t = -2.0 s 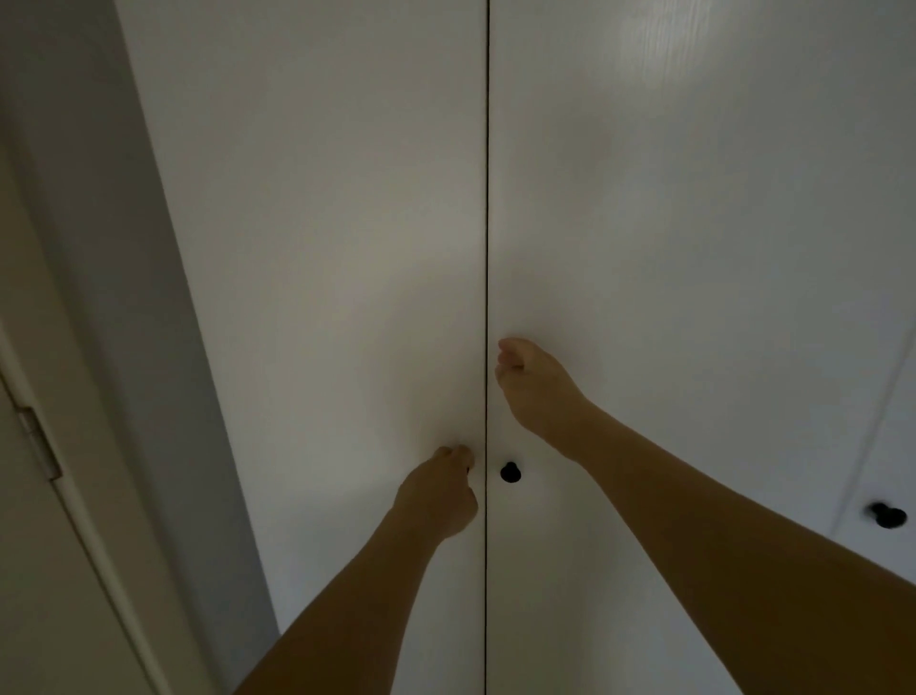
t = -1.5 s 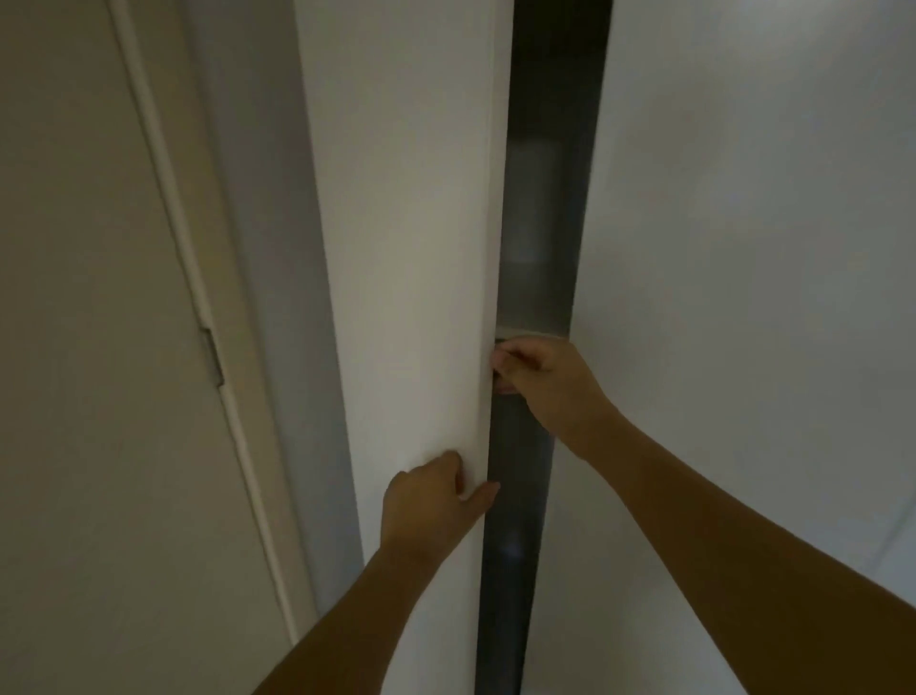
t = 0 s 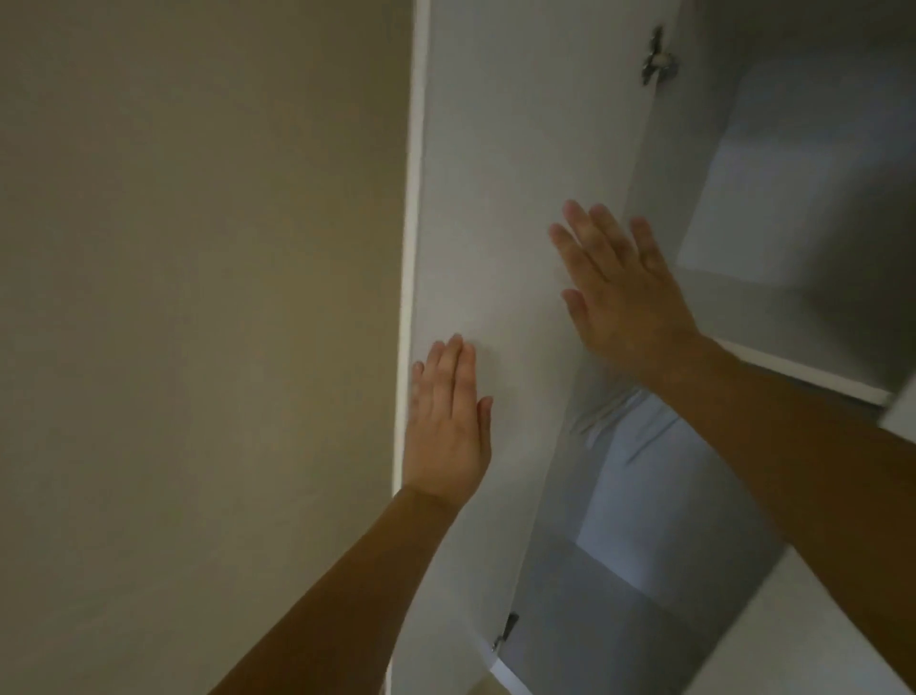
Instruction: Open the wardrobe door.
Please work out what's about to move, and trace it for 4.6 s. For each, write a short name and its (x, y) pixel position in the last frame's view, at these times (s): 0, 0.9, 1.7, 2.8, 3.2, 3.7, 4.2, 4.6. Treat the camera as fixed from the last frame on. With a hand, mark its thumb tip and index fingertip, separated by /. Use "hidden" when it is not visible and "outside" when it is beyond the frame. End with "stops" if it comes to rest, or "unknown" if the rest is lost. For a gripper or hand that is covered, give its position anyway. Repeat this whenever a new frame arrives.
white wardrobe door (right-hinged): (809, 631) outside outside hidden hidden hidden outside outside
left hand: (481, 395)/(464, 349) (887, 426)/(883, 424) outside unknown
right hand: (570, 288)/(564, 222) outside outside unknown

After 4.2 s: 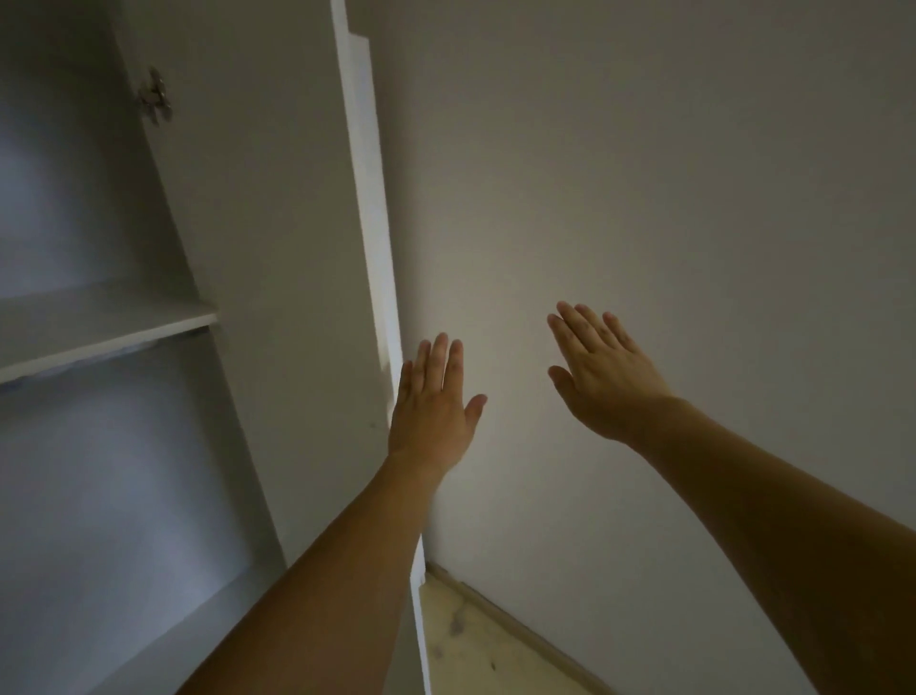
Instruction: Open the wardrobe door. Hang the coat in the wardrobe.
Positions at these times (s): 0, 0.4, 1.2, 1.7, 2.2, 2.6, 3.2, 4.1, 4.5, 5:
left hand: (481, 390)/(453, 338) (629, 470)/(606, 408) outside unknown
right hand: (551, 358)/(556, 305) (723, 475)/(735, 417) unknown

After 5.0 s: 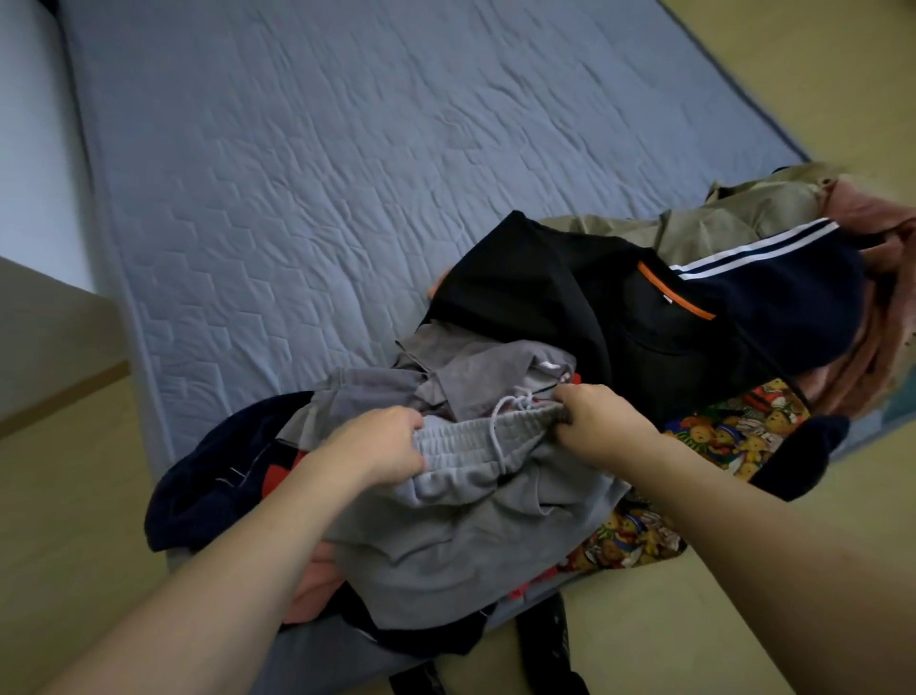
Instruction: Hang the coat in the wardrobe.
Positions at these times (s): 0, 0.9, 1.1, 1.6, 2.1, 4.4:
khaki coat: (708, 226) (708, 226) (708, 226) (708, 226) (708, 226) (336, 199)
light gray drawstring shorts: (472, 509) (454, 505) (465, 502) (457, 503) stops
black sweatshirt with orange collar trim: (594, 315) (594, 315) (594, 315) (594, 315) (605, 327) (630, 123)
navy garment with white stripes: (780, 294) (780, 294) (780, 294) (780, 294) (767, 290) (662, 321)
left hand: (423, 454)/(421, 425) (362, 444)/(361, 419) (371, 424)/(366, 400) (313, 441)/(306, 427) (622, 293)/(621, 245) (144, 123)/(254, 121)
right hand: (556, 417)/(557, 414) (474, 421)/(471, 385) (485, 400)/(476, 366) (434, 385)/(429, 359) (764, 299)/(775, 241) (446, 138)/(441, 125)

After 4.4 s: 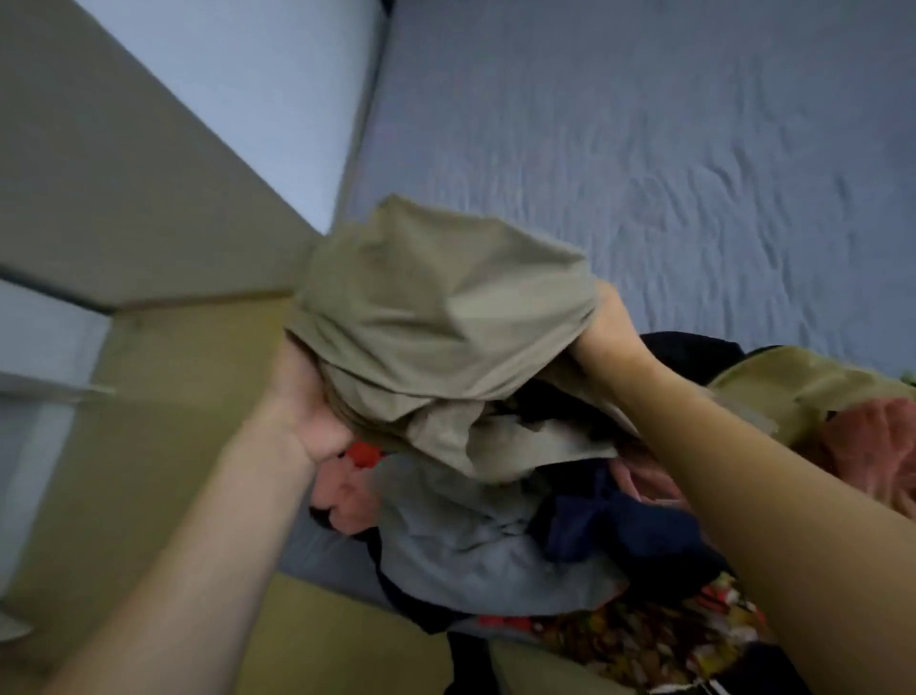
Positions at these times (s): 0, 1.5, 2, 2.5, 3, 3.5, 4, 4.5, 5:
khaki coat: (444, 322) outside outside outside outside outside outside outside outside
left hand: (343, 291)/(400, 291) outside outside outside outside outside outside outside outside

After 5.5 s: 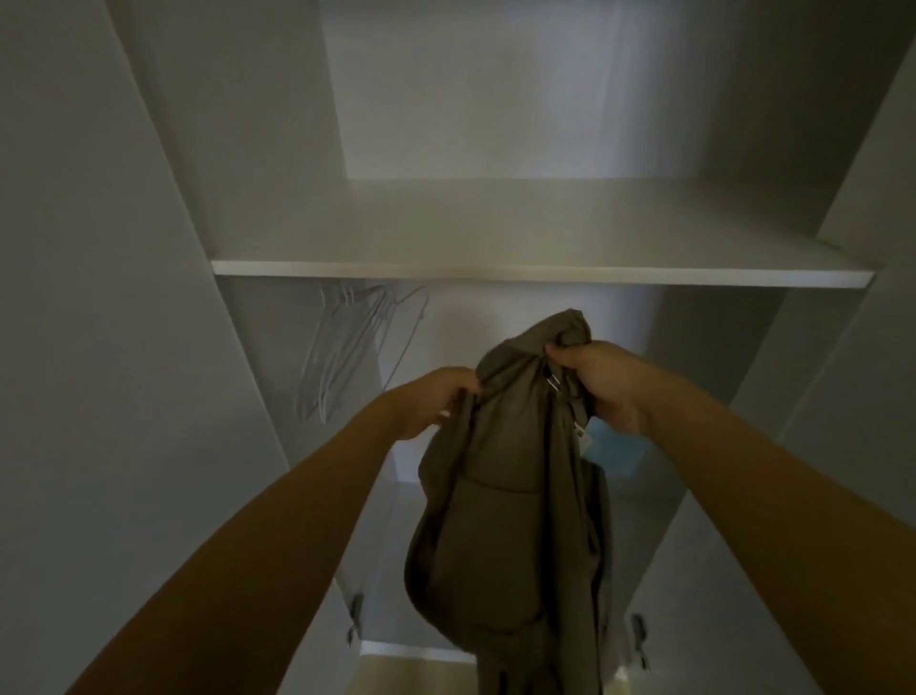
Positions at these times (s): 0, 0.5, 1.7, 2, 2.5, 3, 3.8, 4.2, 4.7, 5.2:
khaki coat: (515, 502) (480, 426) (689, 586) (727, 593) (740, 593) (742, 526) (762, 566) (737, 574) (696, 530) (687, 529)
white wire hanger: (402, 334) (405, 374) (504, 429) (535, 404) (627, 426) (655, 310) (721, 333) (660, 338) (641, 276) (613, 272)
left hand: (487, 389)/(492, 396) (394, 345)/(393, 348) (481, 421)/(454, 505) (534, 395)/(487, 503) (633, 412)/(615, 486) (599, 396)/(551, 354) (476, 324)/(495, 328) (756, 280)/(729, 300) (667, 245)/(625, 210) (636, 249)/(635, 254)
right hand: (540, 346)/(529, 366) (510, 316)/(508, 334) (701, 373)/(696, 388) (818, 345)/(799, 379) (810, 312)/(787, 346) (779, 249)/(786, 256) (892, 309)/(885, 325) (787, 305)/(786, 341) (821, 261)/(806, 309) (749, 358)/(702, 342)

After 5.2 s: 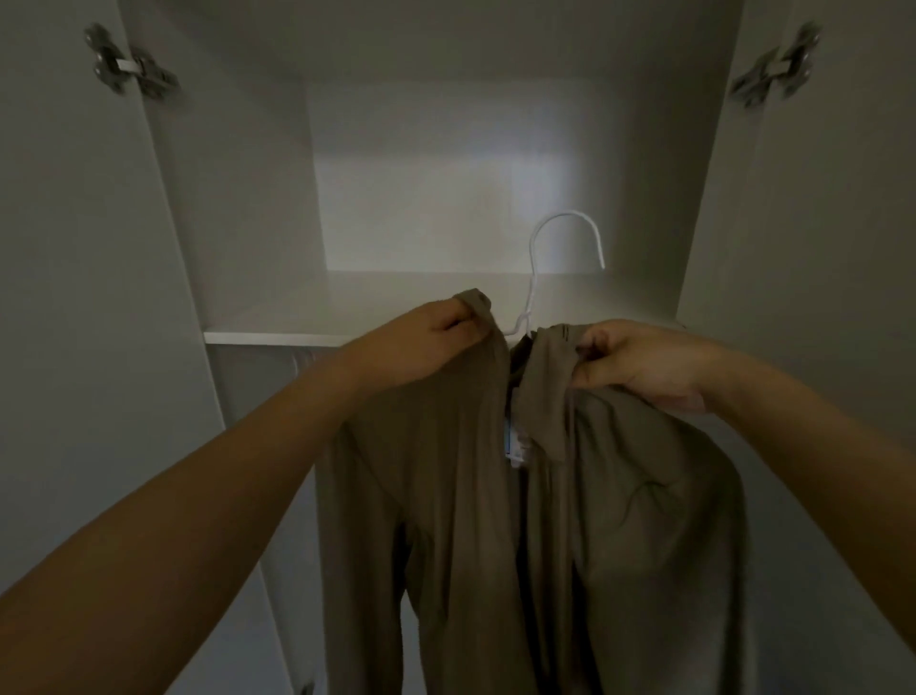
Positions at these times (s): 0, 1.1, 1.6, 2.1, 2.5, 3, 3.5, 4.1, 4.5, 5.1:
khaki coat: (530, 509) (508, 473) (546, 470) (519, 501) (560, 505) (548, 472) (539, 520) (570, 611) (576, 605) (561, 598)
white wire hanger: (525, 344) (553, 270) (638, 272) (627, 346) (614, 341) (702, 345) (678, 370) (642, 452) (614, 447) (610, 456)
left hand: (488, 321)/(496, 325) (492, 516)/(462, 472) (463, 511)/(466, 518) (531, 363)/(541, 364) (542, 358)/(534, 360) (453, 495)/(452, 479) (387, 446)/(392, 437) (556, 468)/(560, 473) (575, 431)/(589, 434) (553, 441)/(525, 448)
right hand: (557, 388)/(535, 380) (519, 302)/(512, 296) (598, 294)/(586, 292) (560, 411)/(554, 386) (574, 394)/(567, 385) (634, 367)/(633, 349) (625, 414)/(617, 411) (591, 483)/(570, 483) (548, 510)/(543, 483) (556, 500)/(549, 483)

